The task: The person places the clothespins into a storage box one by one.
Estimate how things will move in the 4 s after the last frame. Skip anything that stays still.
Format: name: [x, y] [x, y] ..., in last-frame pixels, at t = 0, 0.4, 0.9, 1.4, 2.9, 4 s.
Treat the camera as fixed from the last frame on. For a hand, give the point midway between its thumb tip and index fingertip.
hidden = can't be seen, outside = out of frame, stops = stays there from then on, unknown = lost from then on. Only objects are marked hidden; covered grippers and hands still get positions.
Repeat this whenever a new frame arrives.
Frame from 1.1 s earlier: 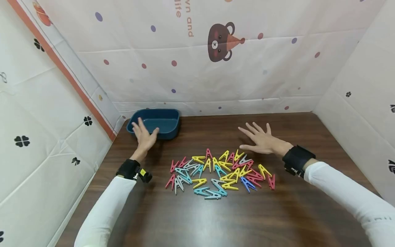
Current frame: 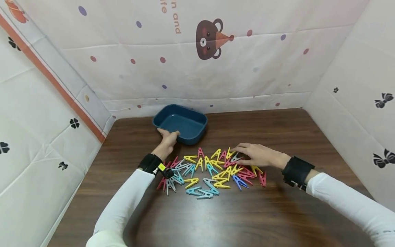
dark blue storage box: [180, 124] [199, 128] stops
yellow clothespin: [256, 170] [256, 170] [256, 170] [256, 165] [228, 119] hidden
left hand: [167, 131] [180, 129] stops
right hand: [236, 158] [248, 163] [260, 170] [254, 168] [232, 121] [201, 118]

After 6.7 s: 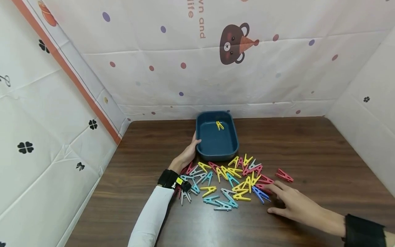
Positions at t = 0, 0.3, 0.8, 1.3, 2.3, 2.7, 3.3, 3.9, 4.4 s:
red clothespin: [264, 188] [263, 187] [266, 169] [233, 75] [214, 123] [214, 127] stops
red clothespin: [285, 176] [285, 176] [285, 176] [285, 176] [285, 176] [285, 176] [285, 176] [282, 173] [282, 167]
right hand: [267, 202] [270, 202] [274, 173] [235, 78] [216, 123] [227, 105] [278, 158] [277, 176] [280, 171]

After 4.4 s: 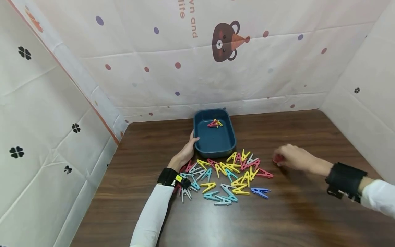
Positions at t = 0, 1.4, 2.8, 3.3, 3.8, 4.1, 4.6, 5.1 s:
red clothespin: [278, 158] [217, 129] stops
blue clothespin: [260, 192] [260, 192] [260, 192] [250, 166] [240, 141] [234, 126] [208, 104] [208, 109]
right hand: [277, 162] [219, 132] [218, 125] unknown

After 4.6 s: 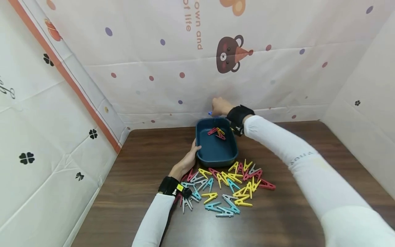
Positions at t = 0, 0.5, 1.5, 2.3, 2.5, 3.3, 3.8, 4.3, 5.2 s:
blue clothespin: [211, 113] [210, 118] [207, 132] stops
yellow clothespin: [243, 202] [243, 202] [243, 202] [243, 202] [243, 202] [242, 202] [244, 200] [220, 138] [209, 124]
right hand: [216, 113] [207, 122] [216, 131] [251, 200] [249, 198] [246, 199] [247, 196] [225, 137] [214, 120]

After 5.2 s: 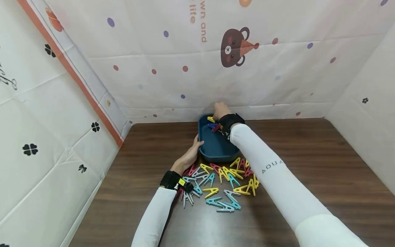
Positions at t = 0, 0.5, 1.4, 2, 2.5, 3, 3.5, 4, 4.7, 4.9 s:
yellow clothespin: [212, 119] [212, 134] stops
yellow clothespin: [257, 181] [257, 181] [257, 181] [257, 181] [257, 181] [257, 184] [257, 187] [263, 190] [218, 114] [208, 112]
yellow clothespin: [251, 187] [251, 187] [251, 187] [251, 187] [251, 187] [250, 185] [256, 196] [262, 202] stops
right hand: [217, 115] [218, 125] [237, 136] [260, 198] [263, 196] [258, 193] [264, 199] [267, 193] [220, 118] [210, 114]

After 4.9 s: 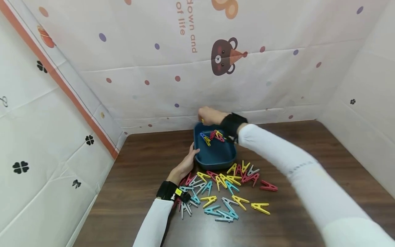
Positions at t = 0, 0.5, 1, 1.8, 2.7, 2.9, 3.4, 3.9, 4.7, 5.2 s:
yellow clothespin: [202, 120] hidden hidden [217, 134] stops
yellow clothespin: [260, 207] [260, 207] [260, 207] [257, 206] [257, 206] [257, 206] [235, 159] [217, 119] [216, 131] [216, 140]
right hand: [204, 122] [213, 132] [217, 136] [252, 207] [252, 210] [253, 211] [259, 200] [216, 123] [213, 139] [222, 127]

